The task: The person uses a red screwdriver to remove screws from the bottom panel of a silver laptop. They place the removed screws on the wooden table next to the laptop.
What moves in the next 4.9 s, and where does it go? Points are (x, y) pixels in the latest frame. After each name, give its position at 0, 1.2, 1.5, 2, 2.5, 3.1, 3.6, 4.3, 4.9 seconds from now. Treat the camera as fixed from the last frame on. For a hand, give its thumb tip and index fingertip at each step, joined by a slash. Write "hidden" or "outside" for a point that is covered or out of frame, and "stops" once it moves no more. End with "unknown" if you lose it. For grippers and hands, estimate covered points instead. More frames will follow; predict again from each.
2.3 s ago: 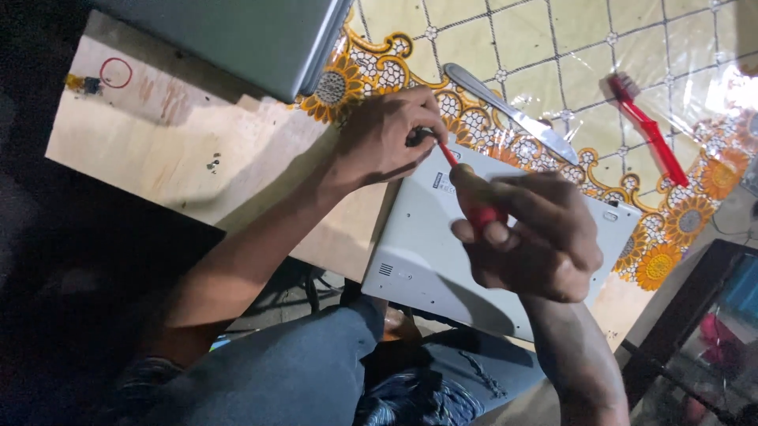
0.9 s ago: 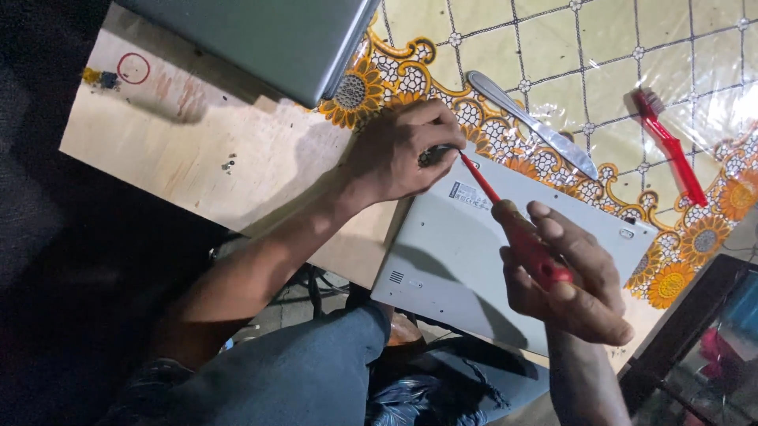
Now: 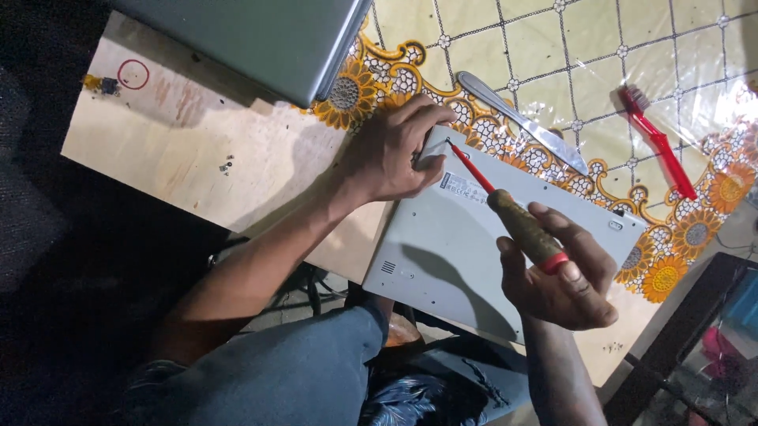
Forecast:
red screwdriver: (506, 209) (513, 166) (512, 180) (581, 134) (592, 109) (592, 113) (590, 120) (549, 139) (493, 128)
left hand: (439, 158)/(453, 122) (450, 143)/(453, 145) (448, 140)/(456, 143) (444, 145)/(457, 139) (448, 137)/(450, 136) (434, 138)/(421, 145) (450, 333)/(435, 338) (406, 382)/(400, 390) (395, 324)/(396, 326)
right hand: (494, 242)/(566, 279) (465, 155)/(490, 175) (463, 152)/(477, 168) (510, 127)/(535, 96) (527, 120)/(563, 88) (528, 124)/(563, 93) (563, 116)/(565, 98) (537, 134)/(547, 147) (513, 113)/(524, 129)

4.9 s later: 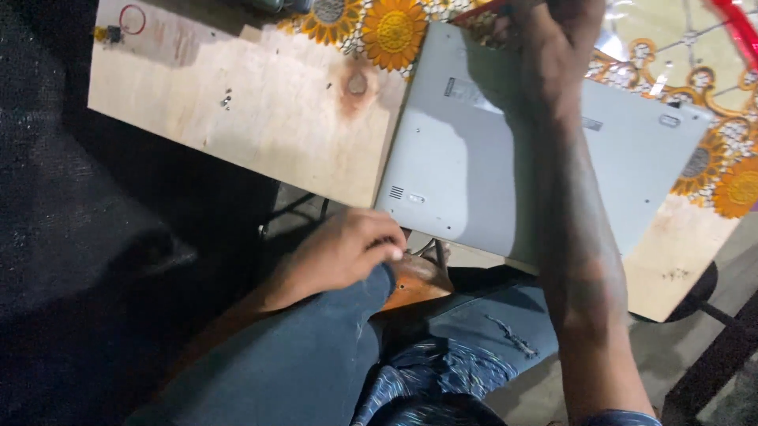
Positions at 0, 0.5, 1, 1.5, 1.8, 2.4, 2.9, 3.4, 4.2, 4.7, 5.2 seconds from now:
red screwdriver: (486, 9) (575, 122) (685, 262) outside outside (725, 366) (638, 342) (570, 314) (511, 285) (469, 279) (452, 267)
left hand: (400, 249)/(402, 252) (387, 213)/(385, 211) (388, 213)/(382, 214) (388, 214)/(387, 213) (394, 211)/(389, 214) (394, 210)/(388, 211) (395, 212)/(390, 212) (396, 215)/(392, 212) (388, 212)/(388, 209) stops
right hand: outside/(522, 1) outside/(605, 9) unknown

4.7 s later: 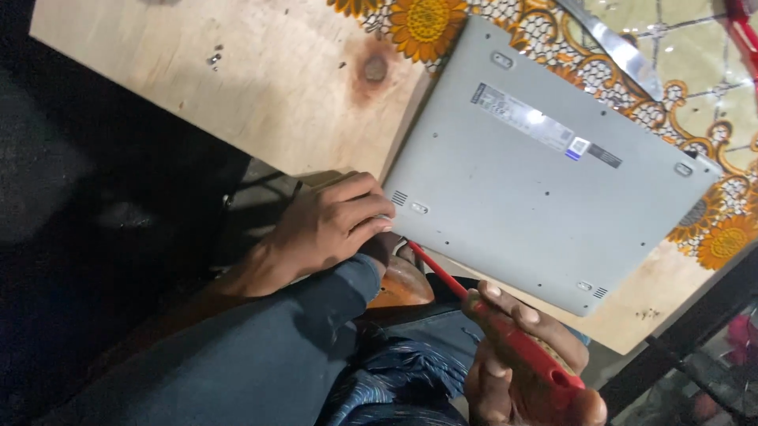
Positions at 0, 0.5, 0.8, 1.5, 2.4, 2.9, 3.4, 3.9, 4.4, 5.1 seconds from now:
red screwdriver: (488, 315) (466, 294) (459, 295) (435, 301) (442, 305) (457, 300) (459, 293) (437, 296) (418, 298) (408, 295)
right hand: (545, 366)/(530, 318) (522, 347)/(501, 296) (501, 349)/(498, 299) (462, 381)/(482, 381) (469, 381)/(511, 370) (514, 388)/(513, 331) (518, 390)/(528, 340) (456, 381)/(491, 348) (405, 371)/(450, 330) (407, 376)/(425, 370)

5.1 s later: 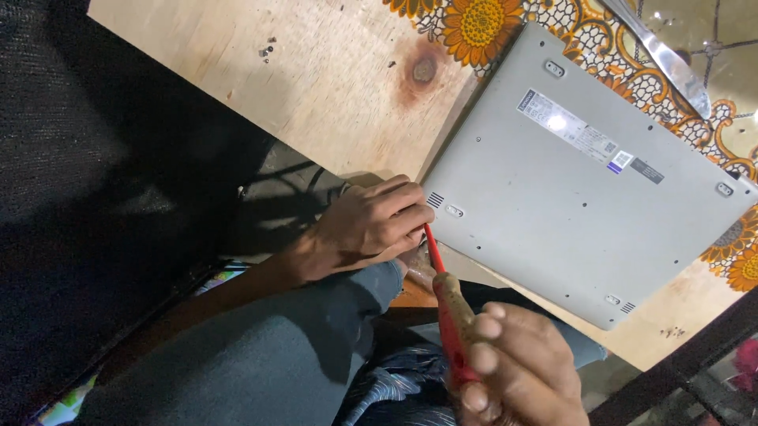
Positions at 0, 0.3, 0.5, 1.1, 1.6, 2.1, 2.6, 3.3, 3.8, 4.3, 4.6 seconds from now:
red screwdriver: (450, 296) (432, 298) (421, 299) (438, 295) (490, 295) (582, 316) (554, 314) (523, 307) (525, 304) (519, 300) (517, 298)
left hand: (419, 221)/(420, 220) (422, 223)/(425, 220) (422, 226)/(424, 222) (424, 220)/(422, 218) (420, 207)/(418, 211) (426, 208)/(418, 212) (435, 211)/(421, 209) (389, 94)/(389, 97) (287, 44)/(297, 28) (245, 58)/(254, 46) (253, 57)/(261, 46)
right hand: (447, 376)/(468, 371) (411, 376)/(440, 374) (410, 389)/(417, 364) (439, 375)/(461, 354) (509, 348)/(576, 360) (649, 372)/(712, 398) (618, 359)/(674, 382) (579, 345)/(639, 363) (576, 337)/(636, 353) (571, 327)/(628, 345) (564, 328)/(622, 343)

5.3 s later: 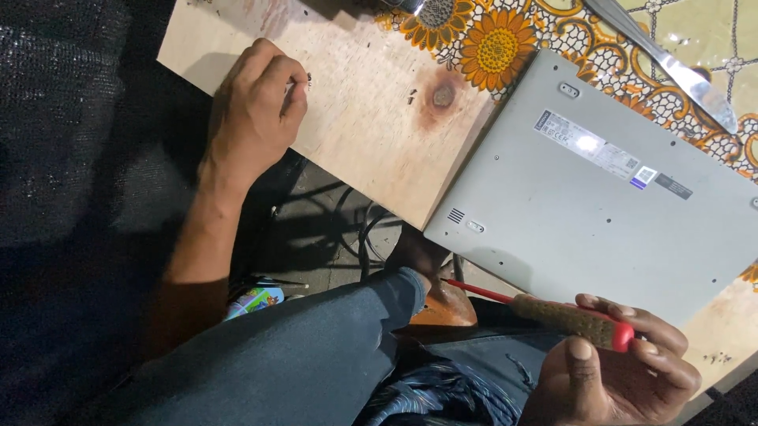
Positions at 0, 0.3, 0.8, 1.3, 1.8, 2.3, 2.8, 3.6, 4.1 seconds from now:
red screwdriver: (533, 309) (542, 310) (552, 309) (549, 311) (547, 307) (549, 309) (551, 308) (547, 302) (518, 297)
left hand: (300, 87)/(295, 82) (331, 120)/(328, 115) (442, 223)/(441, 219) (441, 236)/(443, 232) (441, 229)/(443, 229) (446, 223)/(445, 229) (446, 230)/(439, 235) (444, 233)/(450, 231) (442, 233)/(443, 232)
right hand: (587, 340)/(643, 357) (593, 343)/(653, 360) (603, 346)/(668, 363) (598, 347)/(664, 366) (597, 346)/(662, 363) (603, 346)/(668, 368) (603, 348)/(669, 365) (598, 356)/(657, 384) (548, 345)/(611, 377)

